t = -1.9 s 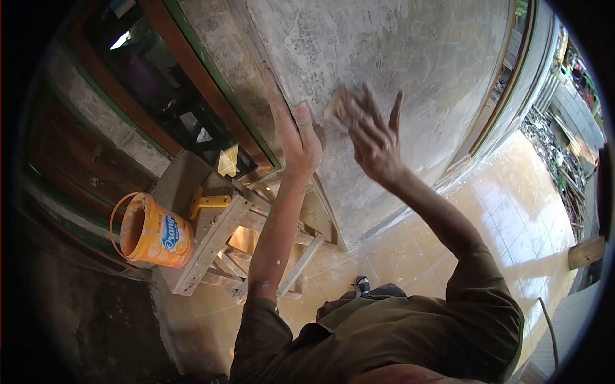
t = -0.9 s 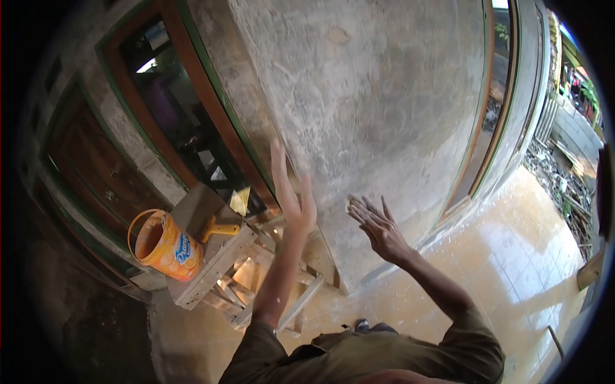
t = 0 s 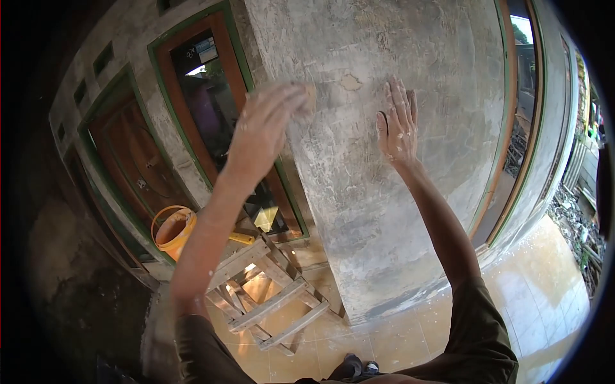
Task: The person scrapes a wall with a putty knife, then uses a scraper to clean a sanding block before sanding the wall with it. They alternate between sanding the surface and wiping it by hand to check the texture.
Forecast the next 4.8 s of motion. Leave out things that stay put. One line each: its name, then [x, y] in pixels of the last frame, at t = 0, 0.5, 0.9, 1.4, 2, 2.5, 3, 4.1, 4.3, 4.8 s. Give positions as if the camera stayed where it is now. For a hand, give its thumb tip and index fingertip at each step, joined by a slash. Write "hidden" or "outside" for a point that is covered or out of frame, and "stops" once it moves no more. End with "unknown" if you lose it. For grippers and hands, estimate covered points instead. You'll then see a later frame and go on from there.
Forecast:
folded piece of sandpaper (sanding pad): [301, 99] [302, 54] [294, 47] [386, 133] [345, 119] [324, 122] [249, 21] [357, 21] [374, 46] [358, 16]
left hand: [289, 111]/[303, 94] [294, 79]/[317, 61] [291, 73]/[313, 52] [378, 160]/[398, 150] [326, 111]/[350, 101] [303, 126]/[328, 118] [280, 48]/[294, 25] [358, 31]/[365, 19] [358, 47]/[377, 38] [359, 38]/[372, 18]
right hand: [380, 112]/[382, 89] [381, 112]/[382, 87] [380, 113]/[382, 88] [373, 116]/[381, 86] [382, 112]/[382, 87] [381, 113]/[382, 88] [382, 113]/[382, 88] [379, 117]/[382, 89] [390, 112]/[409, 86] [405, 110]/[423, 86]

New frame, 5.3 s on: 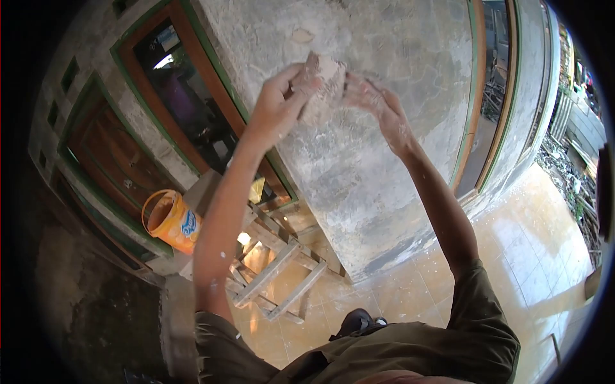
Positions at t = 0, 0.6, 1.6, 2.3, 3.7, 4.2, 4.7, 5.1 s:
folded piece of sandpaper (sanding pad): [325, 77] [335, 213] [374, 221] [447, 183] [462, 47] [429, 33] [427, 21] [453, 99]
left hand: [320, 85]/[317, 75] [325, 206]/[318, 189] [375, 212]/[375, 206] [442, 172]/[443, 168] [421, 114]/[417, 120] [388, 89]/[385, 74] [391, 88]/[386, 68] outside
right hand: [361, 89]/[351, 75] [339, 211]/[337, 202] [381, 216]/[383, 210] [451, 177]/[446, 175] [462, 57]/[464, 41] [432, 34]/[430, 29] [429, 23]/[427, 20] [452, 107]/[452, 97]

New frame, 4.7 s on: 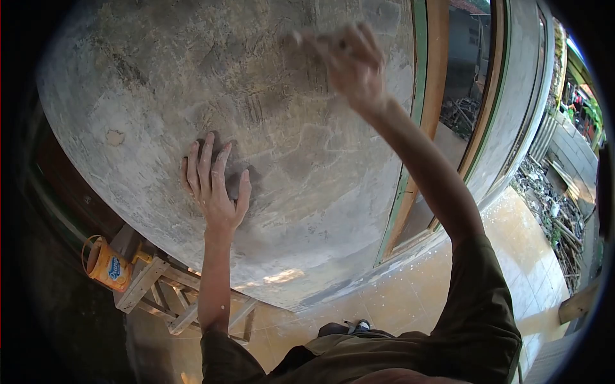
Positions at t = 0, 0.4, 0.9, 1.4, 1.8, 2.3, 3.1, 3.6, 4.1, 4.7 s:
folded piece of sandpaper (sanding pad): [306, 43] [360, 168] [419, 168] [309, 198] [174, 177] [182, 160] [242, 298] [243, 301] [235, 294] [230, 310]
left hand: [243, 169]/[228, 145] [259, 15]/outside [282, 202]/[305, 174] [132, 198]/[105, 175] [123, 200]/[103, 180] [122, 202]/[109, 183] [236, 300]/[240, 286] [234, 301]/[232, 292] [233, 297]/[229, 287] [228, 309]/[230, 301]
right hand: [312, 47]/[304, 43] [359, 179]/[357, 167] [414, 175]/[422, 161] [315, 208]/[308, 185] [183, 188]/[167, 173] [181, 175]/[186, 147] [231, 306]/[243, 303] [231, 309]/[239, 301] [221, 303]/[228, 291] [229, 322]/[233, 311]

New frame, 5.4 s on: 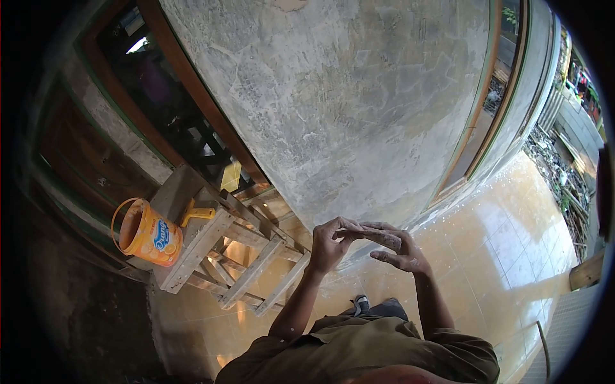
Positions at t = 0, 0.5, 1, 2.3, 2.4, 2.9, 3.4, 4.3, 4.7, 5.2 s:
folded piece of sandpaper (sanding pad): [371, 235] [379, 229] [400, 230] [453, 106] [465, 87] [454, 57] [460, 51] [467, 154] [481, 174] [471, 152]
left hand: [359, 234]/[357, 230] [355, 222]/[358, 215] [385, 230]/[394, 221] [356, 136]/[360, 131] [356, 126]/[360, 123] [371, 100]/[375, 98] [373, 102]/[376, 99] [417, 51]/[420, 19] [419, 136]/[437, 122] [406, 83]/[410, 79]
right hand: [370, 257]/[363, 229] [380, 235]/[369, 223] [401, 237]/[397, 226] [445, 122]/[441, 105] [455, 100]/[453, 83] [436, 65]/[442, 49] [441, 63]/[442, 45] [461, 164]/[463, 147] [478, 183]/[480, 168] [471, 164]/[470, 146]

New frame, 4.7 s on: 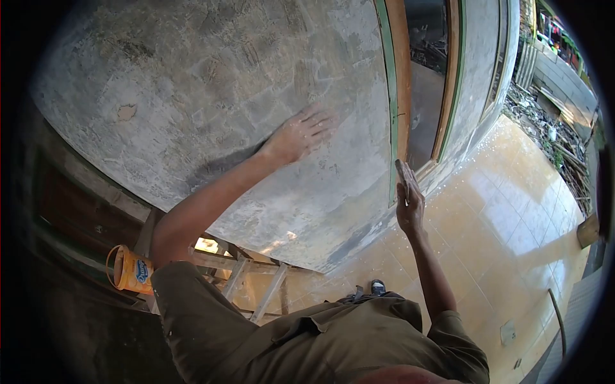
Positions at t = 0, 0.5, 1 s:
folded piece of sandpaper (sanding pad): [402, 172] [374, 152] [364, 142]
left hand: [316, 149]/[334, 128] [249, 118]/[253, 111] [263, 101]/[262, 66]
right hand: [400, 183]/[400, 165] [377, 166]/[372, 146] [367, 154]/[361, 134]

